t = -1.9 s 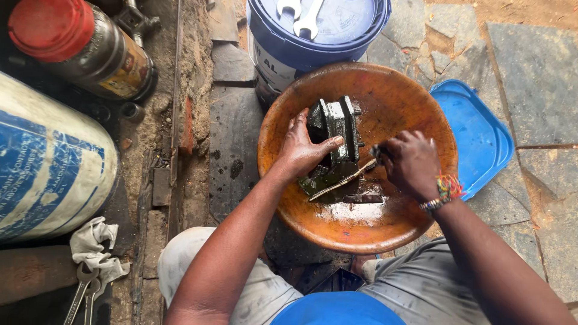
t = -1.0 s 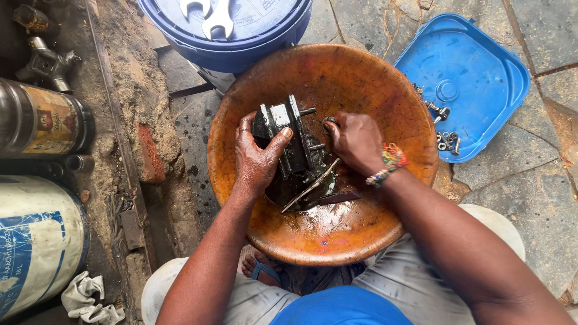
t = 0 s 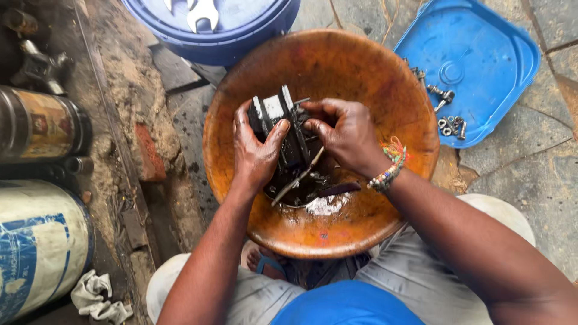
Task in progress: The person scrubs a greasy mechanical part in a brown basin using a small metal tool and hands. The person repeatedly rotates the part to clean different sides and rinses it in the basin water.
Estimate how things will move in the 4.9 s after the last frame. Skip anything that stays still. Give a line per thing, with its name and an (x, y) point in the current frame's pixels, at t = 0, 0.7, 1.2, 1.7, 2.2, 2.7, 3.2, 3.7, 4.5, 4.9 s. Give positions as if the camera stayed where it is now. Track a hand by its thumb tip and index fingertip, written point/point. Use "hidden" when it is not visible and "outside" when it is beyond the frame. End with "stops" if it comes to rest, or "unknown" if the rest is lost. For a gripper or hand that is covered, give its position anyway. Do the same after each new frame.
greasy black metal engine mount: (281, 130) (277, 129) (278, 123) (275, 123) (281, 121) (287, 120) (289, 120) (295, 118) (298, 129) (307, 143)
small dark scrubbing rag: (304, 117) (287, 142) (281, 123) (278, 102) (277, 98) (294, 139) (297, 148) (311, 139) (328, 128) (326, 120)
left hand: (285, 125)/(254, 104) (285, 124)/(250, 101) (283, 124)/(248, 100) (288, 130)/(247, 93) (290, 134)/(253, 86) (293, 130)/(258, 85) (294, 134)/(259, 87) (304, 168)/(266, 83) (311, 166)/(263, 86) (301, 129)/(269, 113)
right hand: (303, 132)/(299, 119) (294, 152)/(287, 138) (286, 116)/(286, 110) (281, 104)/(280, 100) (282, 96)/(281, 91) (294, 149)/(290, 144) (305, 158)/(301, 155) (297, 161)/(287, 151) (323, 133)/(315, 125) (327, 125)/(319, 123)

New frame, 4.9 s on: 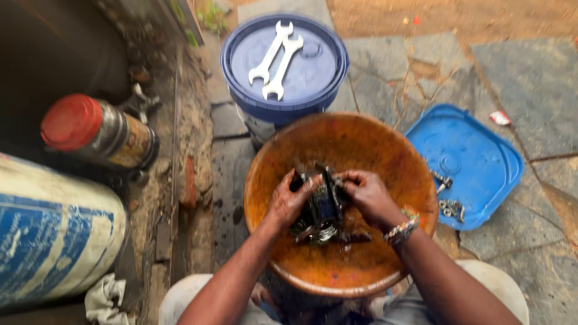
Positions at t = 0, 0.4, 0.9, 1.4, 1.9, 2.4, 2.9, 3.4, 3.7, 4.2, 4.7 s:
greasy black metal engine mount: (322, 199) (315, 187) (305, 185) (309, 188) (310, 192) (313, 192) (311, 188) (304, 186) stops
small dark scrubbing rag: (340, 182) (334, 175) (319, 175) (304, 175) (304, 180) (310, 175) (310, 182) (307, 193) (290, 178) (296, 168) (292, 174)
left hand: (319, 185)/(294, 171) (329, 230)/(285, 158) (325, 225)/(289, 154) (325, 218)/(292, 156) (327, 217)/(292, 157) (323, 218)/(297, 154) (321, 210)/(302, 154) (314, 209)/(299, 158) (310, 214)/(298, 156) (313, 217)/(298, 156) (314, 223)/(302, 157)
right hand: (340, 187)/(333, 184) (336, 179)/(327, 172) (304, 186)/(301, 179) (309, 188)/(306, 180) (307, 185)/(305, 178) (319, 174)/(319, 168) (319, 185)/(318, 178) (307, 200)/(307, 193) (302, 188)/(299, 180) (308, 176)/(305, 171) (303, 184)/(299, 177)

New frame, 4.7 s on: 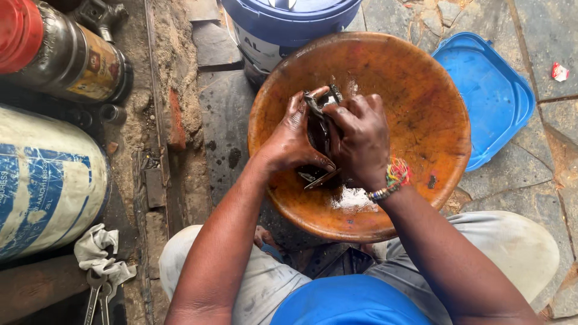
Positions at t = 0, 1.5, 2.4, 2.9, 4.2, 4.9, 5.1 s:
greasy black metal engine mount: (319, 124) (329, 122) (327, 122) (327, 137) (329, 129) (346, 122) (346, 125)
small dark scrubbing rag: (315, 107) (336, 126) (366, 118) (364, 127) (364, 120) hidden hidden
round brown basin: (359, 137) (359, 137) (359, 137) (359, 137) (359, 137) (359, 137) (374, 131)
left hand: (333, 168)/(324, 87) (331, 150)/(316, 82) (342, 123)/(299, 87) (331, 115)/(321, 119) (334, 109)/(320, 106) (347, 140)/(304, 92) (303, 126)/(268, 97)
right hand: (327, 121)/(324, 112) (344, 157)/(346, 148) (381, 135)/(383, 114) (370, 144)/(366, 127) (371, 101)/(380, 101) (357, 109)/(353, 105) (357, 112)/(354, 106)

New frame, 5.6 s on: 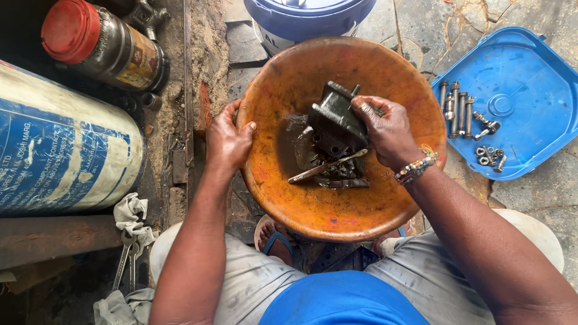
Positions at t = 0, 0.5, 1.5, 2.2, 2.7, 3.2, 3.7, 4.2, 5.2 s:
round brown basin: (341, 139) (325, 135) stops
left hand: (254, 126)/(242, 105) (286, 133)/(254, 87) (333, 152)/(316, 114) (332, 156)/(314, 103) (329, 160)/(308, 108) (317, 158)/(298, 115) (307, 155)/(291, 116) (317, 159)/(301, 111) (326, 121)/(310, 96)
right hand: (354, 104)/(349, 103) (351, 111)/(342, 104) (379, 77)/(360, 89) (386, 88)/(372, 98) (382, 91)/(369, 100) (378, 92)/(369, 98) (374, 93)/(368, 97) (371, 96)/(364, 96) (376, 106)/(365, 91)

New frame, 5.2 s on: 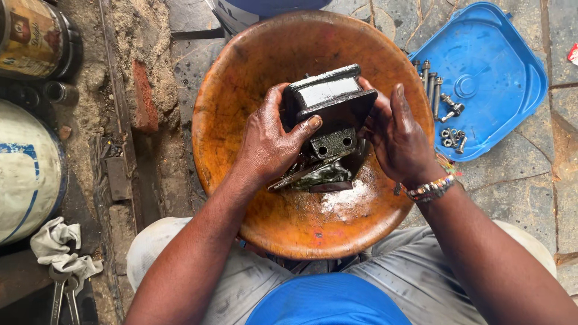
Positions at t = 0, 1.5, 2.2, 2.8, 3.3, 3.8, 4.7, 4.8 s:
greasy black metal engine mount: (331, 111) (328, 104) (324, 102) (329, 100) (328, 101) (329, 99) (332, 95) (332, 95)
small dark scrubbing rag: hidden (358, 149) (365, 141) (390, 130) (378, 119) (370, 140) (364, 152) (374, 142)
left hand: (317, 121)/(294, 86) (314, 106)/(282, 73) (313, 101)/(284, 71) (313, 99)/(286, 69) (310, 103)/(285, 71) (315, 102)/(287, 69) stops
right hand: (382, 107)/(361, 82) (357, 153)/(359, 146) (366, 145)/(374, 137) (405, 130)/(414, 126) (372, 128)/(389, 108) (364, 149)/(372, 134) (362, 161)/(362, 141) (366, 154)/(368, 126)

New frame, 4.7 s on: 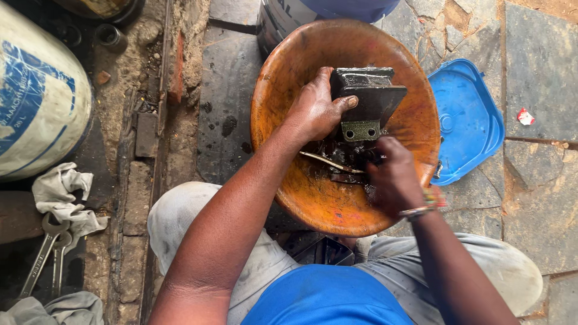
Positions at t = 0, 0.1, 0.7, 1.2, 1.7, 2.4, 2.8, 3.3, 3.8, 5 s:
small dark scrubbing rag: (372, 158) (385, 149) (402, 151) (397, 130) (387, 122) (359, 156) (357, 155) (364, 158) (374, 132) (390, 134)
right hand: (370, 165)/(371, 148) (376, 158)/(381, 136) (408, 145)/(399, 131) (404, 134)/(394, 124) (402, 129)/(390, 127) (363, 164)/(364, 151) (359, 161)/(355, 151) (369, 164)/(359, 150) (375, 142)/(368, 122) (390, 132)/(389, 126)

